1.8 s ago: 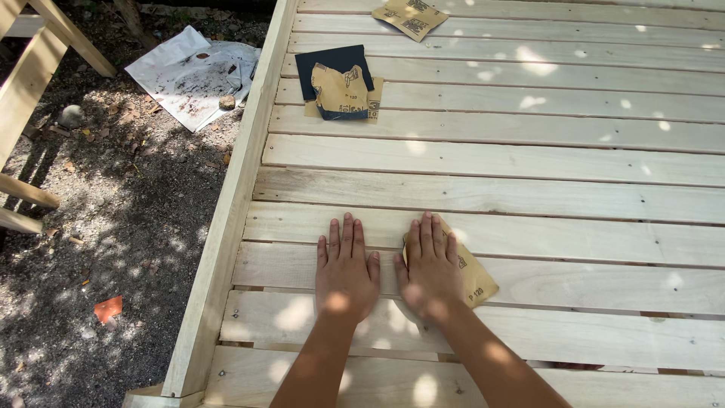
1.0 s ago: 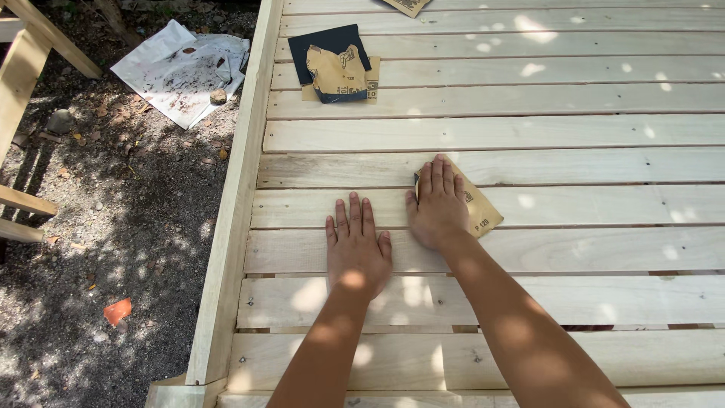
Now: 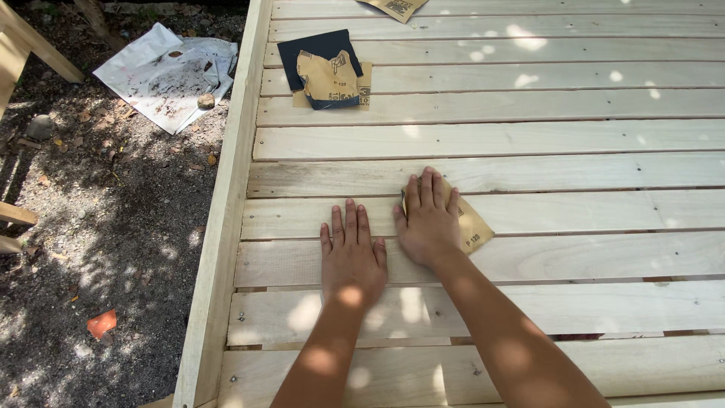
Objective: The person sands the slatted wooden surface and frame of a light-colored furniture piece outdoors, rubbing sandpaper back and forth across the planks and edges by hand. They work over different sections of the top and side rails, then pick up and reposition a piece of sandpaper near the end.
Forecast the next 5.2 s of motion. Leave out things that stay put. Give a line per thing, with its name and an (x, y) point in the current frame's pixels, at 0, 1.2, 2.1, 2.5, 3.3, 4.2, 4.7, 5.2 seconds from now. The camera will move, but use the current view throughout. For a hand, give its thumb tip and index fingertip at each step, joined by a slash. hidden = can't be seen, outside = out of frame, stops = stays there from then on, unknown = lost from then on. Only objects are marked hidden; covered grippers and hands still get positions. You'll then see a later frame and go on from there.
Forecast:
sandpaper sheet with tan back and black grit: (447, 220) (464, 205) (468, 248) (460, 187) (469, 234) (462, 245) (456, 285) (464, 260)
right hand: (397, 209)/(416, 177) (415, 192)/(434, 162) (414, 248)/(431, 209) (411, 174)/(429, 145) (418, 231)/(432, 195) (411, 244)/(425, 207) (403, 294)/(415, 250) (410, 265)/(423, 223)

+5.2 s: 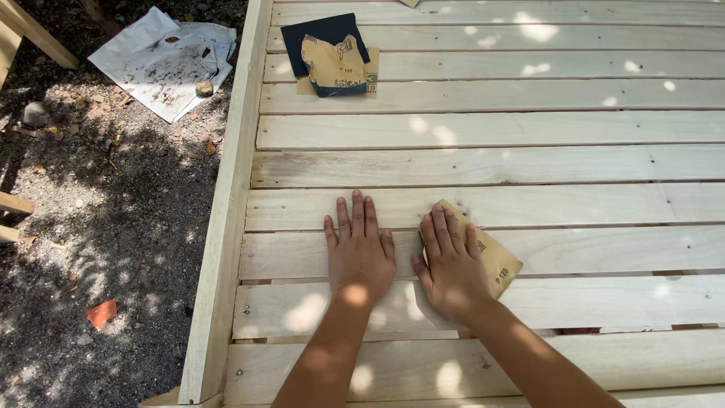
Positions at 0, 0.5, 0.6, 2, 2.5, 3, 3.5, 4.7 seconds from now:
sandpaper sheet with tan back and black grit: (470, 252) (464, 200) (466, 242) (455, 270) (458, 261) (461, 222) (461, 193) (448, 183)
right hand: (415, 256)/(429, 214) (414, 189)/(432, 156) (412, 242)/(427, 203) (402, 275)/(414, 232) (407, 266)/(413, 222) (409, 218)/(425, 180) (410, 181)/(428, 150) (396, 177)/(414, 145)

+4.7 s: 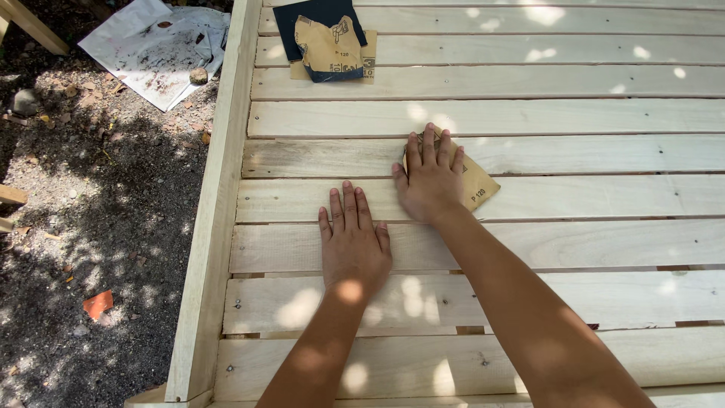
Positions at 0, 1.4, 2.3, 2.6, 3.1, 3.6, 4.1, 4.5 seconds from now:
sandpaper sheet with tan back and black grit: (449, 175) (446, 207) (448, 260) (445, 196) (447, 181) (454, 247) (459, 276) (452, 221)
right hand: (395, 168)/(413, 135) (393, 193)/(410, 157) (394, 259)/(405, 215) (393, 185)/(410, 152) (397, 173)/(416, 140) (398, 241)/(411, 201) (405, 286)/(416, 240) (395, 205)/(415, 164)

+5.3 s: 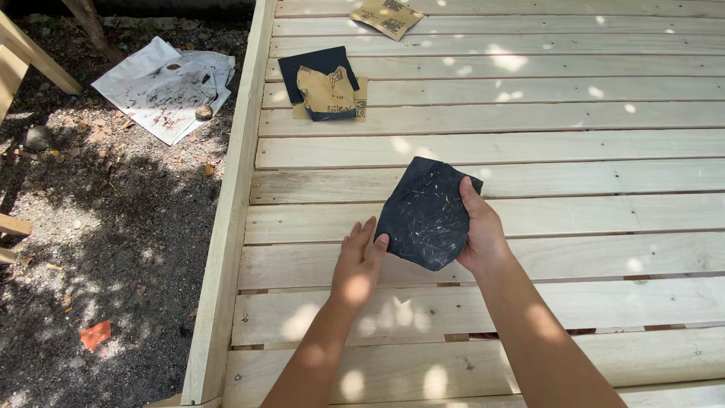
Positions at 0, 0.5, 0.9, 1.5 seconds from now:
sandpaper sheet with tan back and black grit: (429, 213) (388, 217) (385, 260) (377, 239)
left hand: (386, 234)/(377, 220) (377, 215)/(383, 200) (416, 297)/(408, 248) (418, 264)/(396, 228)
right hand: (467, 179)/(437, 183) (439, 215)/(423, 208) (440, 246)/(446, 216) (431, 232)/(438, 202)

